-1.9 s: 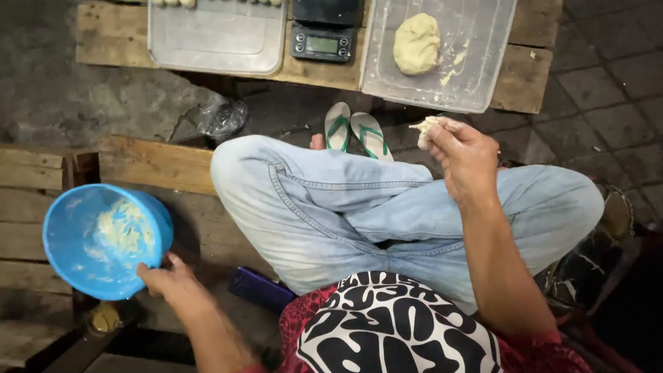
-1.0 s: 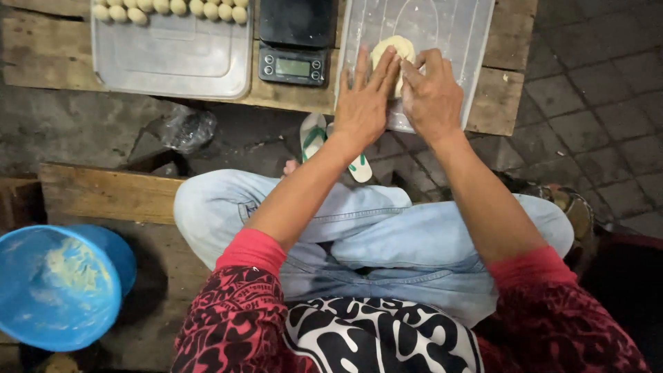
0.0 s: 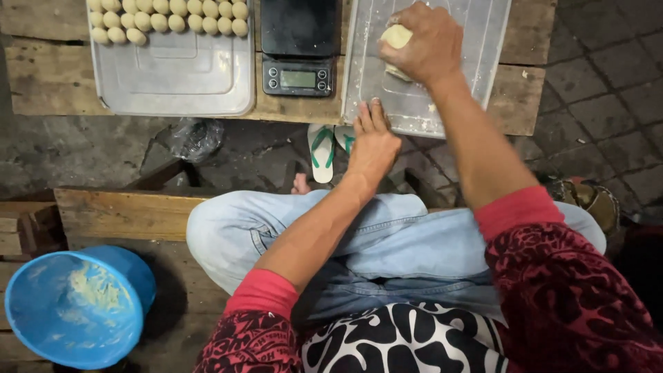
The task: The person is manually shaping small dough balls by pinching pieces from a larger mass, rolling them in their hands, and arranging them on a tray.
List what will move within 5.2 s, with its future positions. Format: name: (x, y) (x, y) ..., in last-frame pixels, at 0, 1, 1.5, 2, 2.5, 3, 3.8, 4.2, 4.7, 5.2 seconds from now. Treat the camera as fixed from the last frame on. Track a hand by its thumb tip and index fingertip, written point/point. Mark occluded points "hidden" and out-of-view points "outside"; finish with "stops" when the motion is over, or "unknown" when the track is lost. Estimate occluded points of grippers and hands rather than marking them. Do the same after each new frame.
large lump of dough: (402, 50) (399, 39) (404, 77) (402, 73) (401, 69) (393, 28) (433, 31) (454, 32) (427, 60) (417, 56)
clear plastic lid dusted with flour: (426, 58) (427, 66) (420, 60) (422, 59) (418, 64) (420, 64) (423, 57) (422, 60) (414, 56) (403, 60)
right hand: (384, 42)/(395, 24) (384, 22)/(401, 11) (385, 92)/(399, 60) unknown

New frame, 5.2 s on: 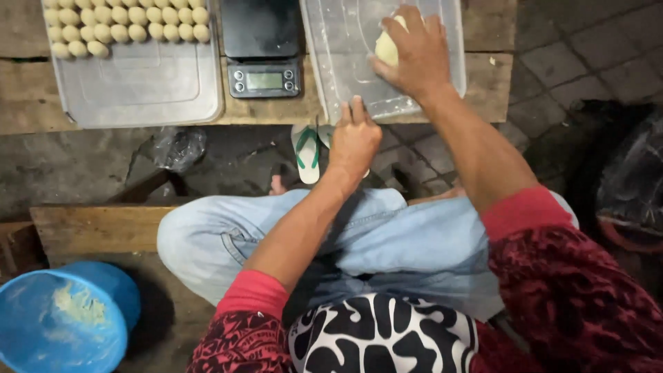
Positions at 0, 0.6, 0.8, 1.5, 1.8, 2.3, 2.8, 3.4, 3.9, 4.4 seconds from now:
large lump of dough: (395, 44) (398, 96) (389, 90) (373, 44) (387, 88) (369, 22) (375, 64) (379, 57) (385, 59) (375, 53)
clear plastic lid dusted with flour: (384, 48) (395, 48) (394, 42) (392, 37) (393, 41) (388, 32) stops
small piece of dough: hidden hidden hidden hidden hidden hidden hidden hidden (363, 51) (324, 12)
left hand: (365, 124)/(361, 108) (356, 122)/(358, 123) (361, 120)/(359, 116) (358, 124)/(360, 123) (358, 125)/(361, 119) (353, 123)/(356, 117) (350, 108)/(345, 95) (362, 56)/(365, 35) (358, 56)/(360, 49) (321, 18)/(320, 1)
right hand: (376, 57)/(386, 20) (401, 68)/(414, 67) (371, 110)/(389, 71) (357, 35)/outside (361, 114)/(364, 71) outside (385, 95)/(393, 40) (381, 85)/(374, 35) (372, 63)/(368, 37) (374, 65)/(370, 34)

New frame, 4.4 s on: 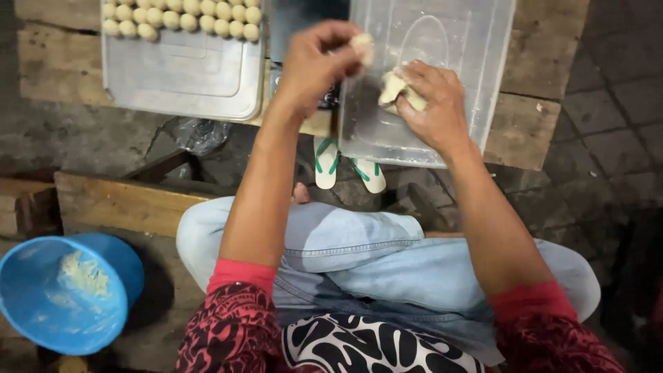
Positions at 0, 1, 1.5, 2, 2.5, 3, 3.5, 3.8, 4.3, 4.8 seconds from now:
large lump of dough: (404, 90) (398, 95) (401, 96) (402, 93) (398, 98) (397, 99) (398, 99) (404, 97) (397, 97) (392, 99)
small piece of dough: (362, 46) (304, 33) (309, 40) stops
left hand: (360, 53)/(361, 38) (342, 53)/(342, 38) (388, 91)/(389, 87) (396, 94)/(398, 92) (307, 33)/(301, 15) (299, 34)/(296, 19) (305, 40)/(300, 30) (387, 91)/(385, 87) (336, 37)/(335, 26) (304, 40)/(304, 39)
right hand: (401, 101)/(402, 72) (430, 112)/(433, 86) (400, 112)/(411, 89) (406, 104)/(405, 89) (404, 101)/(412, 89) (412, 97)/(419, 84) (425, 90)/(428, 80) (409, 103)/(413, 86) stops

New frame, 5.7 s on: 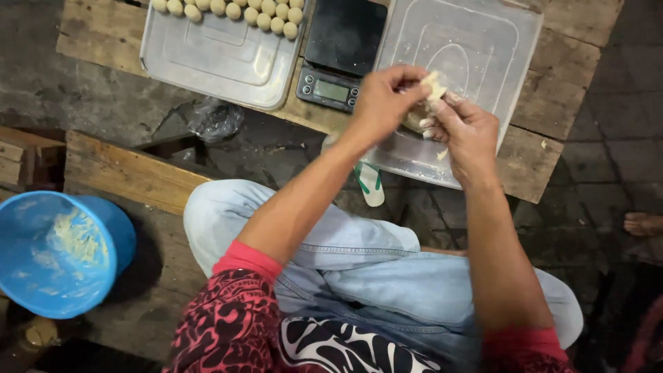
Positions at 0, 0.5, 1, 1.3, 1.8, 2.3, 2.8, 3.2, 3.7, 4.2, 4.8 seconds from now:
small piece of dough: (433, 86) (441, 99) (449, 99) (450, 98) (446, 99) (442, 100) (446, 93) (448, 117) hidden hidden hidden
left hand: (422, 90)/(426, 73) (432, 115)/(445, 99) (428, 126)/(405, 89) (427, 119)/(402, 90) (440, 111)/(437, 92) (438, 107)/(436, 100) (446, 93)/(437, 92) (431, 91)/(447, 83) (443, 131)/(454, 102) (438, 126)/(458, 72) (428, 77)/(467, 70)
right hand: (439, 107)/(438, 96) (455, 105)/(455, 109) (463, 100)/(465, 107) (464, 99)/(465, 105) (458, 101)/(458, 104) (451, 111)/(455, 93) (439, 108)/(448, 95) (429, 113)/(443, 94) (425, 131)/(427, 76) (421, 153)/(452, 91) (420, 146)/(436, 99)

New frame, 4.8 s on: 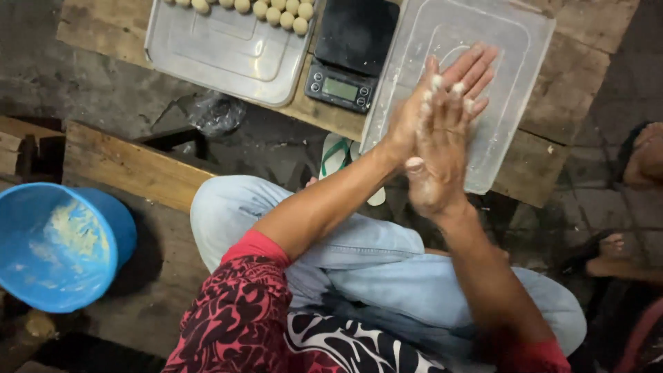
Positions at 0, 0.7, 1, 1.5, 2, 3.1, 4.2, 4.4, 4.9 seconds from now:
large lump of dough: (432, 112) (432, 112) (432, 112) (432, 112) (432, 112) (432, 112) (458, 118) stops
small piece of dough: hidden hidden (442, 122) hidden hidden (205, 14) hidden hidden hidden
left hand: (438, 75)/(477, 69) (429, 83)/(479, 78) (441, 86)/(477, 87) (447, 123)/(465, 111) (424, 115)/(423, 117) (205, 17)/outside (408, 133)/(411, 107) (411, 131)/(420, 110) (423, 135)/(433, 100)
right hand: (429, 144)/(448, 96) (424, 128)/(436, 75) (499, 105)/(495, 47) (448, 127)/(461, 72) (462, 109)/(481, 62) (480, 144)/(490, 122) (426, 133)/(444, 103) (426, 125)/(438, 105) (430, 121)/(433, 109)

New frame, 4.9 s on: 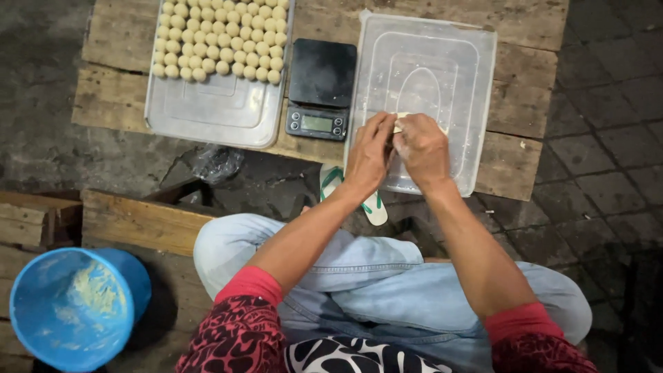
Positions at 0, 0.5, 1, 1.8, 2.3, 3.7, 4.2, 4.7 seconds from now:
small piece of dough: hidden (418, 118) (431, 110) (415, 117) (400, 111) (350, 85) (311, 79) (315, 81)
left hand: (395, 148)/(396, 117) (393, 146)/(395, 117) (395, 133)/(389, 102) (403, 121)/(401, 110) (391, 118)/(391, 105) (351, 92)/(347, 80) (318, 78)/(313, 63) (375, 135)/(377, 137)
right hand: (398, 135)/(398, 124) (418, 124)/(424, 114) (437, 112)/(443, 101) (420, 118)/(429, 115) (410, 125)/(414, 110) (424, 118)/(434, 102) (442, 117)/(443, 108) (407, 142)/(415, 122)

